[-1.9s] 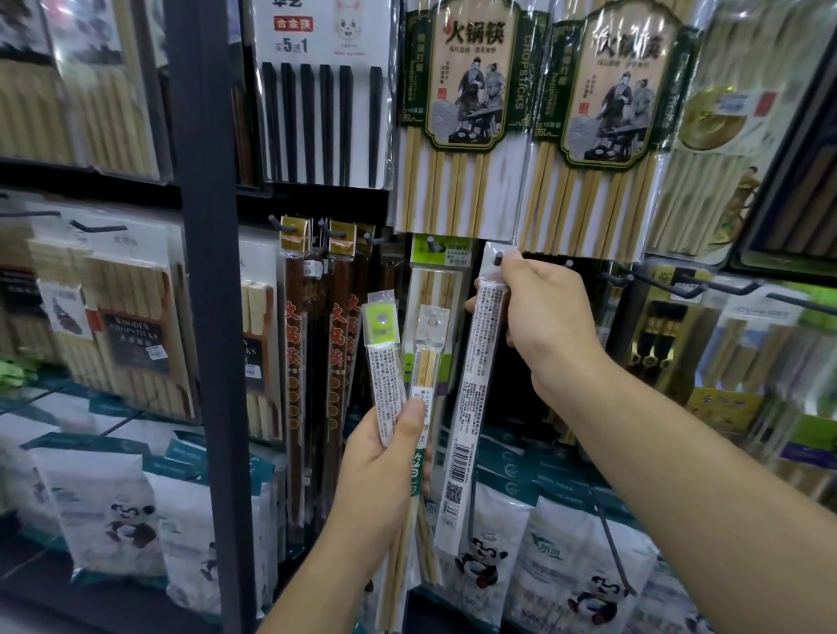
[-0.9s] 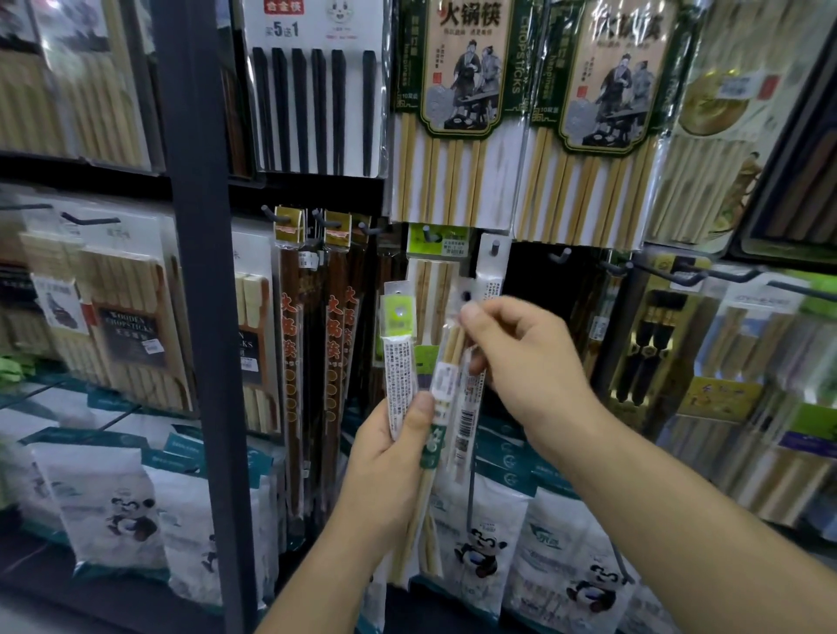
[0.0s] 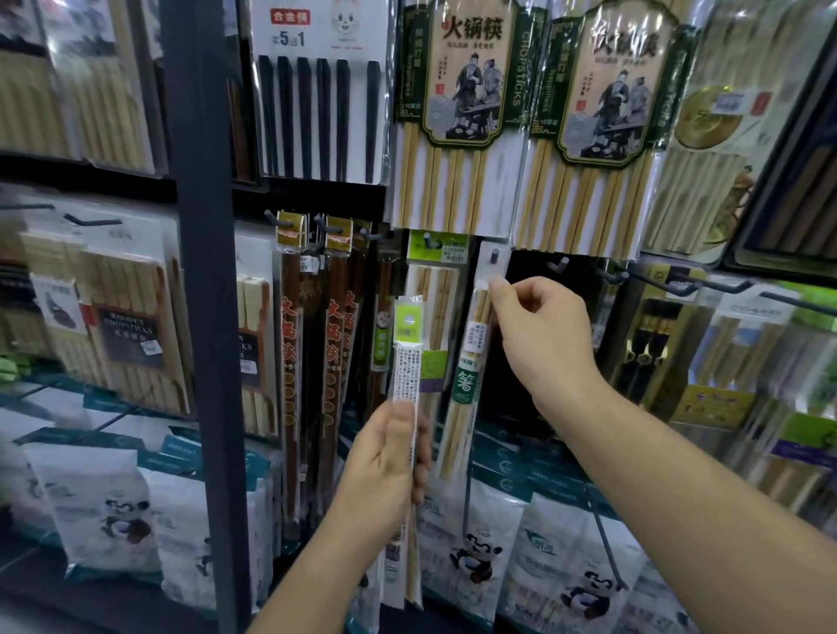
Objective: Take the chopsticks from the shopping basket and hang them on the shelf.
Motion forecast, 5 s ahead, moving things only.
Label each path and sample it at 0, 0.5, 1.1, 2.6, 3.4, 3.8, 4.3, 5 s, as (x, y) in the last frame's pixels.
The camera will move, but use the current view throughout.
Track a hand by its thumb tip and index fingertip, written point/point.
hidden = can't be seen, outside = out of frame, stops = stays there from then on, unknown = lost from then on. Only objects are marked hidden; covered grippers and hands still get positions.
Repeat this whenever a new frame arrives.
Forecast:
chopstick pack with white header: (403, 438) (416, 444) (488, 401) hidden hidden hidden hidden hidden
chopstick pack with white header: hidden hidden (408, 486) (472, 393) (475, 374) stops
chopstick pack with lime header: hidden (399, 423) (401, 427) (403, 428) (406, 432) (463, 432) (514, 393) (512, 379)
left hand: (412, 397)/(431, 437) (438, 406)/(447, 427) (415, 398)/(428, 415) (421, 408)/(429, 400) (419, 407)/(431, 402) (490, 418)/(499, 414) (544, 387)/(569, 383) (525, 399)/(543, 412)
right hand: (497, 272)/(496, 311) (430, 351)/(435, 362) (502, 265)/(497, 302) (504, 266)/(489, 299) (491, 285)/(498, 325) (514, 331)/(503, 339) (572, 274)/(556, 309) (552, 292)/(537, 327)

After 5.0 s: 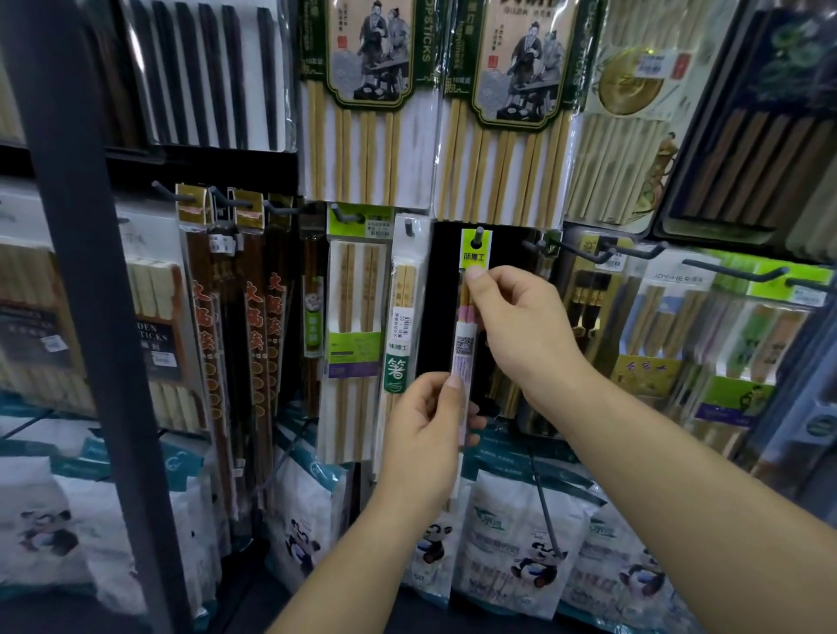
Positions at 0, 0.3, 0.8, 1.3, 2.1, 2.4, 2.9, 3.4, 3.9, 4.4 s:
chopstick pack with lime header: (463, 359) (459, 332) (448, 356) stops
left hand: (453, 377)/(471, 390) (450, 371)/(468, 380) (459, 472)/(433, 453) outside outside outside outside outside outside outside
right hand: (473, 264)/(461, 301) (469, 268)/(463, 309) (487, 402)/(483, 415) outside outside outside outside outside outside outside

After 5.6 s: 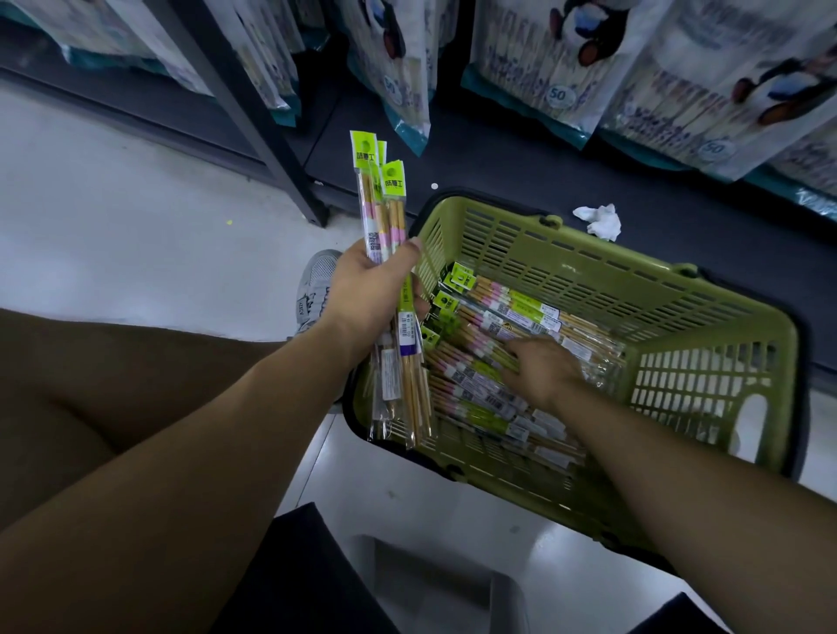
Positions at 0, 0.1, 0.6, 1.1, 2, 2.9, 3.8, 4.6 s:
chopstick pack with lime header: hidden hidden (492, 265) (572, 147) hidden hidden hidden hidden
bunch of chopstick packs with lime headers: (392, 294) (393, 293) (451, 272) (483, 146) hidden hidden hidden hidden
left hand: (412, 241)/(404, 249) (413, 242)/(405, 251) (459, 174)/(471, 205) outside unknown
right hand: (497, 366)/(506, 352) (504, 359)/(508, 349) (457, 253)/(490, 223) outside unknown

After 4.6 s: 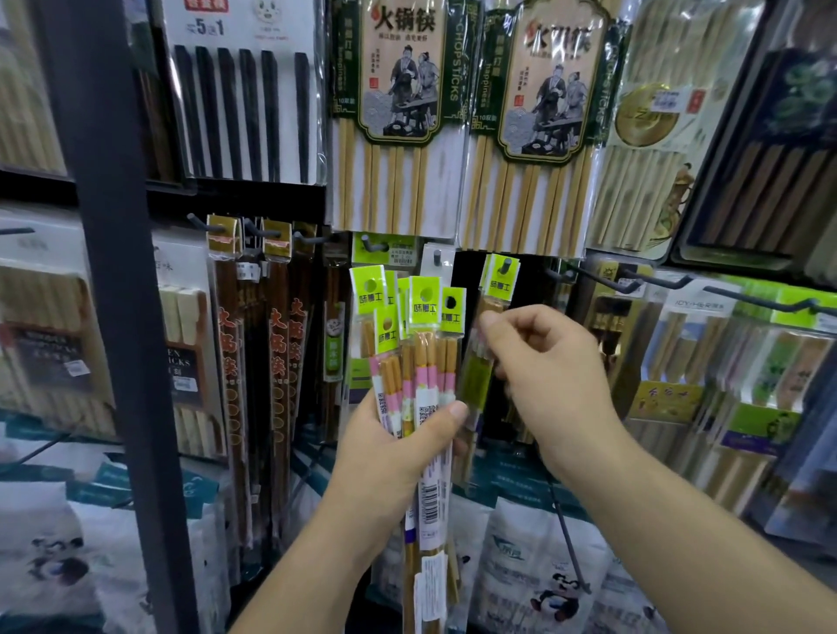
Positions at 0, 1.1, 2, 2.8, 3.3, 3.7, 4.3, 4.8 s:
chopstick pack with lime header: (442, 451) (493, 416) (484, 391) hidden hidden hidden hidden hidden
chopstick pack with lime header: hidden (431, 463) (445, 465) (494, 432) (493, 389) (480, 389) hidden hidden
chopstick pack with lime header: hidden hidden hidden (428, 471) (429, 474) (444, 479) (486, 432) (491, 419)
left hand: (461, 410)/(448, 396) (474, 413)/(436, 417) (450, 402)/(458, 389) (443, 401)/(436, 402) (450, 406)/(444, 407) (455, 402)/(455, 382) (442, 405)/(447, 407) (448, 400)/(440, 410)
right hand: (485, 313)/(484, 332) (515, 278)/(500, 316) (446, 351)/(440, 365) (505, 293)/(493, 314) (501, 329)/(513, 360) (450, 354)/(445, 364) (508, 288)/(498, 320) (497, 313)/(508, 351)

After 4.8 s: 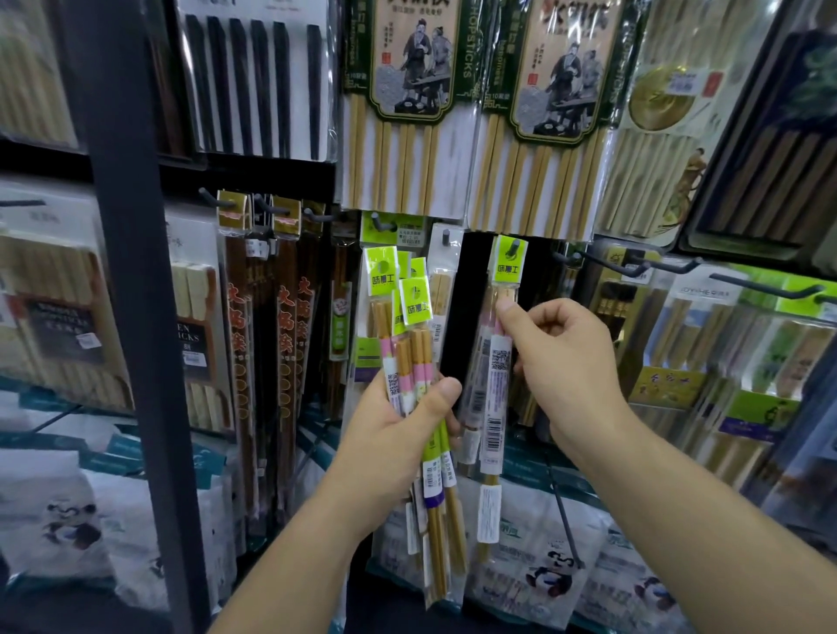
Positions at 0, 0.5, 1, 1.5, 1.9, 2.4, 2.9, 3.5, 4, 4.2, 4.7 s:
chopstick pack with lime header and purple band: (429, 438) (433, 447) (440, 434) (493, 412) (487, 398) (485, 377) hidden hidden hidden hidden hidden
chopstick pack with lime header: (443, 425) (449, 441) (435, 427) (420, 413) (424, 412) (442, 424) (478, 401) (493, 372) (484, 379) (484, 379) hidden
chopstick pack with lime header: hidden hidden hidden (396, 439) (399, 438) (410, 443) (411, 447) (412, 464) (431, 465) (456, 411) (488, 407)
bunch of chopstick packs with lime headers: (402, 408) (404, 411) (394, 407) (381, 404) (382, 403) (394, 404) (396, 407) (394, 405) (409, 406) (393, 408) (393, 414)
left hand: (454, 376)/(446, 387) (473, 400)/(460, 375) (436, 361)/(438, 372) (420, 359)/(421, 363) (424, 358)/(423, 364) (449, 371)/(447, 377) (440, 374)/(444, 384) (426, 363)/(429, 393) (455, 371)/(466, 390) (422, 361)/(434, 392) (425, 363)/(431, 399)
right hand: (504, 294)/(514, 331) (446, 335)/(449, 344) (468, 308)/(456, 325) (519, 260)/(505, 300) (516, 276)/(500, 313) (475, 301)/(462, 322) (510, 275)/(493, 301) (508, 305)/(513, 336) (467, 322)/(464, 362) (508, 282)/(481, 313) (526, 250)/(511, 295)

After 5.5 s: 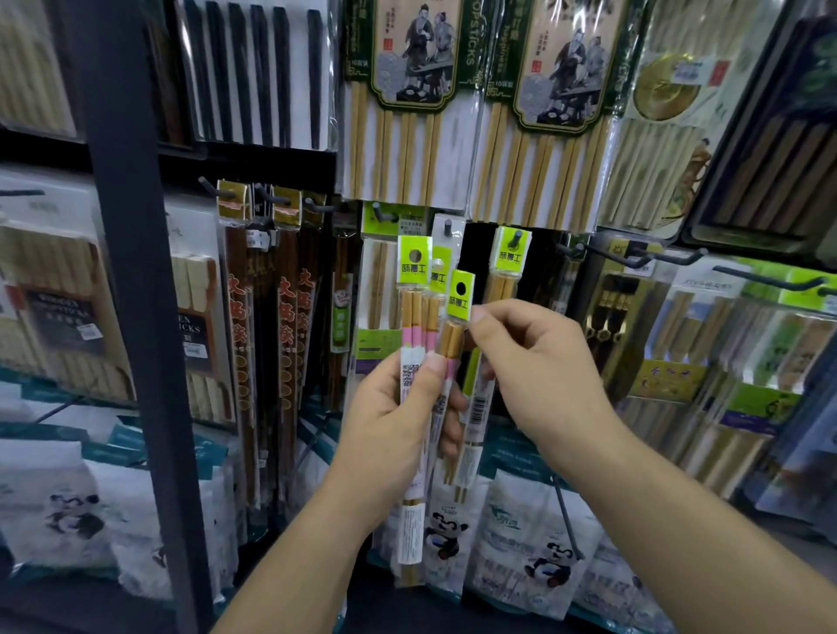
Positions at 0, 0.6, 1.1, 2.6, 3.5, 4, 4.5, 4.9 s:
chopstick pack with lime header: (435, 418) (497, 396) (489, 378) hidden hidden hidden hidden hidden
chopstick pack with lime header: (425, 399) (428, 396) (424, 398) (487, 362) hidden hidden hidden hidden
bunch of chopstick packs with lime headers: (411, 405) (411, 396) (409, 405) (413, 422) (484, 389) (495, 356) (491, 359) (486, 345)
left hand: (441, 350)/(461, 365) (434, 358)/(458, 364) (428, 358)/(448, 366) (418, 364)/(433, 381) (496, 369)/(505, 346) (486, 364)/(474, 343) (509, 278)/(474, 268) (500, 268)/(485, 261)
right hand: (473, 307)/(457, 334) (522, 249)/(509, 286) (525, 264)/(521, 300) (518, 270)/(521, 318) (519, 264)/(505, 294) (518, 317)/(520, 327) (521, 315)/(516, 279) (505, 298)/(499, 276)

